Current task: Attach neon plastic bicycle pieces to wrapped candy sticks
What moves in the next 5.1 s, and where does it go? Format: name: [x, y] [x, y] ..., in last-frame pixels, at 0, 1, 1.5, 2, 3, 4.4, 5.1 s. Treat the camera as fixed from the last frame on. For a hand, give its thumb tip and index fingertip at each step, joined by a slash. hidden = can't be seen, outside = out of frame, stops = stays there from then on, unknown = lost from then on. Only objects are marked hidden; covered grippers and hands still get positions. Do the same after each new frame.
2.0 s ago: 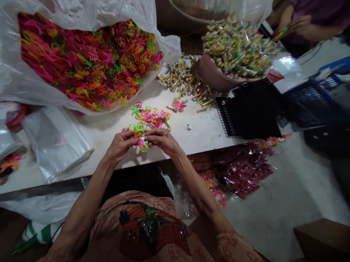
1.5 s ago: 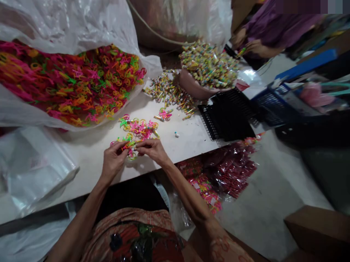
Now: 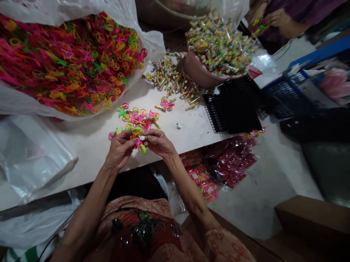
handful of wrapped candy sticks: hidden [193, 91] [168, 105] [164, 107] stops
wrapped candy stick: hidden hidden hidden [177, 114] [143, 141] hidden hidden
wrapped candy stick: hidden hidden hidden hidden hidden [174, 114] [151, 121]
left hand: [141, 138]/[135, 130] [134, 139]/[128, 133] [142, 140]/[136, 136] [136, 140]/[130, 135] [140, 144]/[136, 140] [113, 108]/[111, 105] [124, 134]/[120, 131]
right hand: [145, 137]/[143, 134] [191, 85]/[195, 86] [162, 105]/[160, 100] [179, 115]/[179, 114] [149, 143]/[147, 140] [175, 116]/[176, 114] [154, 121]/[154, 119]

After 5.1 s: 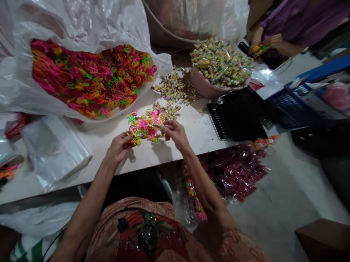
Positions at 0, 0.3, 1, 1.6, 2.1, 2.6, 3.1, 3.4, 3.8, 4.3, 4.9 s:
yellow plastic bicycle: [135, 137] [141, 142] [145, 145] hidden hidden hidden hidden hidden hidden hidden hidden
green plastic bicycle with orange and red wheels: hidden hidden hidden hidden hidden hidden [127, 124] [132, 129] [136, 134] [136, 139] [139, 141]
wrapped candy stick: [159, 126] [145, 138] [148, 141] hidden hidden hidden hidden hidden hidden hidden hidden
wrapped candy stick: hidden hidden hidden hidden [179, 110] [172, 107] [151, 115] [150, 125] [144, 132] [144, 134] [144, 135]
left hand: [135, 136]/[131, 133] [142, 142]/[137, 135] [147, 146]/[142, 140] [132, 113]/[134, 113] [131, 103]/[130, 101] unknown
right hand: [161, 126]/[162, 124] [147, 139]/[145, 137] [151, 140]/[151, 141] [166, 118]/[164, 113] [178, 111]/[177, 111] [174, 109]/[174, 105] [150, 123]/[151, 120] [145, 130]/[146, 129] [145, 133]/[145, 131] [148, 134]/[148, 133] [147, 140]/[148, 137]

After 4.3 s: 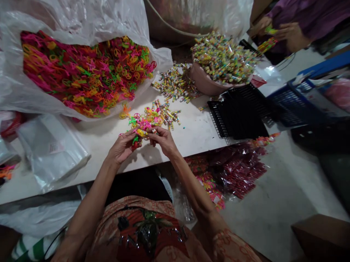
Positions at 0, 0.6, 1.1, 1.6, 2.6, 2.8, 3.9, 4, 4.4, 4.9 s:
green plastic bicycle with orange and red wheels: [136, 138] [138, 140] [140, 138] [142, 139] [159, 127] stops
orange plastic bicycle with yellow wheels: [125, 112] [125, 112] [125, 112] [125, 112] [121, 110] [118, 112] [143, 146] [143, 146] [146, 146] hidden
wrapped candy stick: hidden hidden hidden hidden hidden [156, 126] [147, 143] [147, 143] [148, 142] hidden
left hand: [139, 135]/[139, 128] [141, 135]/[136, 129] [142, 132]/[135, 128] [144, 132]/[136, 128] [127, 117]/[126, 115] [123, 118]/[120, 111] [143, 147]/[139, 138] [144, 147]/[139, 139] [146, 146]/[141, 139] [130, 113]/[130, 106]
right hand: [147, 133]/[148, 132] [147, 139]/[147, 136] [147, 138]/[148, 137] [148, 137]/[149, 136] [156, 129]/[156, 123] [152, 134]/[151, 127] [148, 144]/[148, 143] [148, 144]/[148, 144] [149, 143]/[149, 143] [155, 114]/[154, 113]

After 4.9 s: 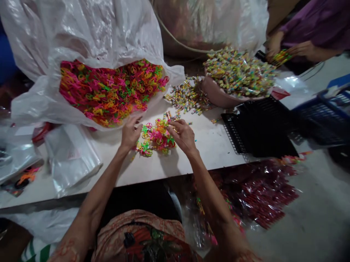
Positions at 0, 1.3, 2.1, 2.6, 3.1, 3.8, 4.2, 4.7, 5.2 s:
yellow plastic bicycle with pink wheels: hidden [119, 128] [137, 157] [142, 157] hidden hidden hidden hidden hidden
green plastic bicycle with pink and yellow wheels: hidden hidden [127, 135] [127, 135] [127, 131] [139, 158] [142, 158] [143, 159] [145, 148]
wrapped candy stick: hidden [194, 111] [143, 151] [146, 154] hidden hidden hidden hidden hidden
wrapped candy stick: hidden hidden hidden hidden [160, 147] [149, 156] [155, 150] [149, 156] [151, 145]
left hand: [143, 125]/[143, 119] [118, 128]/[114, 126] [136, 158]/[133, 148] [146, 159]/[141, 151] [126, 135]/[131, 133] [143, 159]/[143, 152] [147, 160]/[146, 151] [148, 161]/[146, 153] [146, 146]/[145, 139]
right hand: [167, 128]/[166, 127] [192, 115]/[189, 119] [143, 148]/[149, 149] [148, 153]/[153, 157] [157, 145]/[157, 143] [150, 162]/[146, 156] [153, 153]/[156, 149] [152, 155]/[155, 153] [153, 143]/[155, 144]

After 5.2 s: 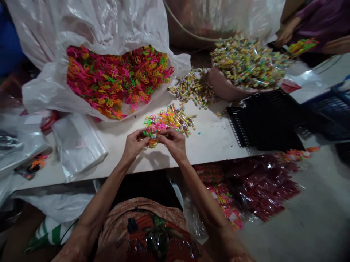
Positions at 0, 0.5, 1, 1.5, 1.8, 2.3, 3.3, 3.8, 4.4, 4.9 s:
orange and yellow plastic bicycle: hidden hidden [126, 134] [145, 139] [144, 146] [144, 151] [147, 143] [164, 129] hidden hidden
pink plastic bicycle with green wheel: hidden hidden [126, 139] [141, 146] [142, 153] [141, 157] [142, 148] [145, 130] [153, 117] [145, 134]
wrapped candy stick: hidden hidden [195, 122] [171, 133] [155, 142] [151, 147] [153, 144] hidden hidden hidden
left hand: [150, 135]/[149, 129] [123, 118]/[123, 117] [129, 130]/[129, 128] [149, 143]/[147, 137] [149, 150]/[148, 145] [149, 154]/[148, 147] [149, 146]/[147, 138] [148, 123]/[149, 123] [161, 116]/[158, 117] [151, 124]/[150, 125]
right hand: [158, 133]/[159, 134] [197, 126]/[196, 122] [194, 123]/[194, 123] [173, 134]/[173, 133] [158, 141]/[156, 140] [156, 146]/[155, 145] [155, 145]/[153, 144] [164, 127]/[164, 125] [191, 122]/[189, 120] [189, 123]/[190, 117]

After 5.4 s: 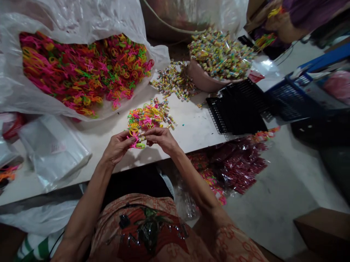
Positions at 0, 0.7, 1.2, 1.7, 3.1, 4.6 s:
pink plastic bicycle with green wheel: [136, 140] [139, 141] [138, 128] hidden hidden hidden
neon plastic bicycle with pink wheel: hidden hidden hidden hidden [126, 143] [134, 153]
wrapped candy stick: [142, 136] [145, 138] [143, 127] hidden hidden hidden
wrapped candy stick: hidden hidden hidden hidden [133, 138] [139, 148]
left hand: [138, 138]/[137, 132] [142, 143]/[142, 135] [138, 129]/[138, 120] unknown
right hand: [145, 137]/[145, 135] [148, 137]/[148, 138] [146, 128]/[144, 126] [180, 122]/[178, 119] [132, 139]/[137, 139] [139, 150]/[138, 152]

